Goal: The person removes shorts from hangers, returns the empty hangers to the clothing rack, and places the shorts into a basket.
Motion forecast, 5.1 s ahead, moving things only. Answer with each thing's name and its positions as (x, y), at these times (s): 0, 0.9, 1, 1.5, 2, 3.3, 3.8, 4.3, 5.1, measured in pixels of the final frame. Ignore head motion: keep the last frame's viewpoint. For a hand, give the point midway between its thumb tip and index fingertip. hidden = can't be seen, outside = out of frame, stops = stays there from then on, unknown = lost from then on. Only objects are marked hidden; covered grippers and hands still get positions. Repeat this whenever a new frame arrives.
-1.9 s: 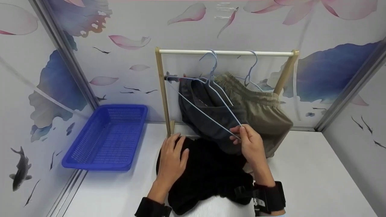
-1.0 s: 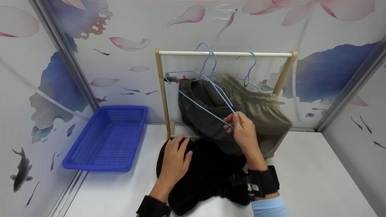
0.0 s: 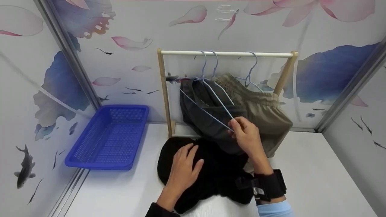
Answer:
black shorts: (207, 172) (207, 172) (207, 172) (207, 172) (207, 172) (206, 168) (206, 169) (201, 174) (197, 172)
left hand: (203, 151) (223, 175) (223, 176) (222, 179) (218, 177) (210, 171) (208, 172) (197, 172) (186, 164)
right hand: (233, 122) (239, 141) (239, 141) (236, 154) unknown

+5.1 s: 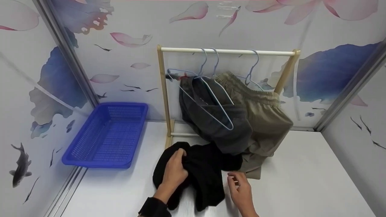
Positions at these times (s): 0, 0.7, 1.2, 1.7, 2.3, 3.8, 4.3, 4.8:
black shorts: (197, 172) (193, 167) (185, 163) (175, 157) (165, 148) (120, 125) (114, 133) (115, 138)
left hand: (186, 162) (180, 156) (170, 154) (158, 151) (149, 143) (102, 122) (106, 130) (115, 133)
right hand: (231, 175) (227, 176) (222, 177) (217, 177) (215, 172) stops

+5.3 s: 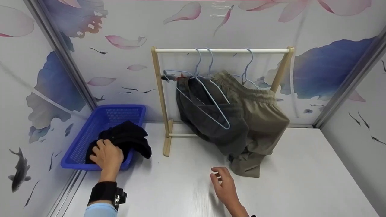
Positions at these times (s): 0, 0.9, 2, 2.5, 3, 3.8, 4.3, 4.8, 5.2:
black shorts: (119, 142) (115, 143) (113, 143) (110, 143) (110, 146) stops
left hand: (115, 145) (128, 146) (123, 151) (128, 144) (139, 137) (173, 141) (192, 145) (203, 147) (206, 148)
right hand: (214, 171) (215, 172) (217, 173) (221, 171) (229, 163) (242, 149) (250, 140) (251, 132) (249, 126)

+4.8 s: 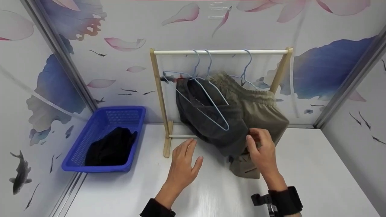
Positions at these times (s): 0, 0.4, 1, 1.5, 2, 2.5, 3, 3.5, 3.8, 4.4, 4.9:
dark gray shorts: (212, 118) (212, 118) (211, 118) (211, 117) (209, 118) (213, 118) (217, 120) (218, 122) (218, 125) (217, 133) (216, 139)
light blue wire hanger: (210, 92) (210, 92) (210, 92) (210, 92) (211, 93) (219, 92) (224, 93) (227, 96) (227, 100) (226, 111) (223, 118)
left hand: (202, 148) (206, 149) (208, 150) (208, 149) (205, 150) (205, 150) (204, 151) (202, 152) (202, 152) (201, 154) (201, 156)
right hand: (251, 134) (248, 127) (240, 119) (240, 119) (242, 117) (250, 118) (255, 121) (256, 128) (257, 132) (255, 139) (254, 146)

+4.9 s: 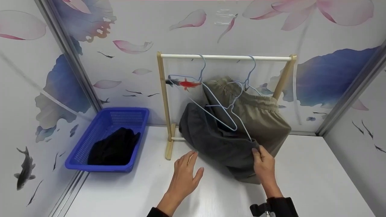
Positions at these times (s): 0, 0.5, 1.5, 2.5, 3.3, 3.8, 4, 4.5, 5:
dark gray shorts: (218, 143) (214, 151) (211, 159) (208, 166) (206, 169) (207, 169) (208, 169) (208, 171) (210, 172)
light blue wire hanger: (226, 122) (221, 132) (216, 146) (211, 161) (210, 165) (212, 163) (215, 163) (218, 169) (220, 173)
left hand: (203, 159) (202, 158) (197, 147) (190, 153) (188, 160) (189, 157) (190, 156) (194, 161) (197, 162)
right hand: (256, 151) (252, 159) (246, 169) (245, 181) (248, 183) (250, 176) (248, 169) (240, 170) (241, 176)

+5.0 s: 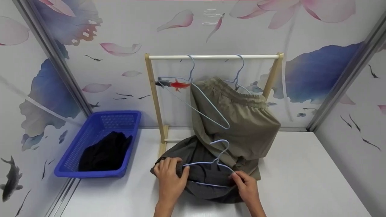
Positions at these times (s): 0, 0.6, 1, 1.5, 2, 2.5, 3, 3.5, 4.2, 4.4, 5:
left hand: (189, 163) (182, 161) (180, 162) (174, 157) (170, 155) (167, 154) (168, 156) (166, 156) stops

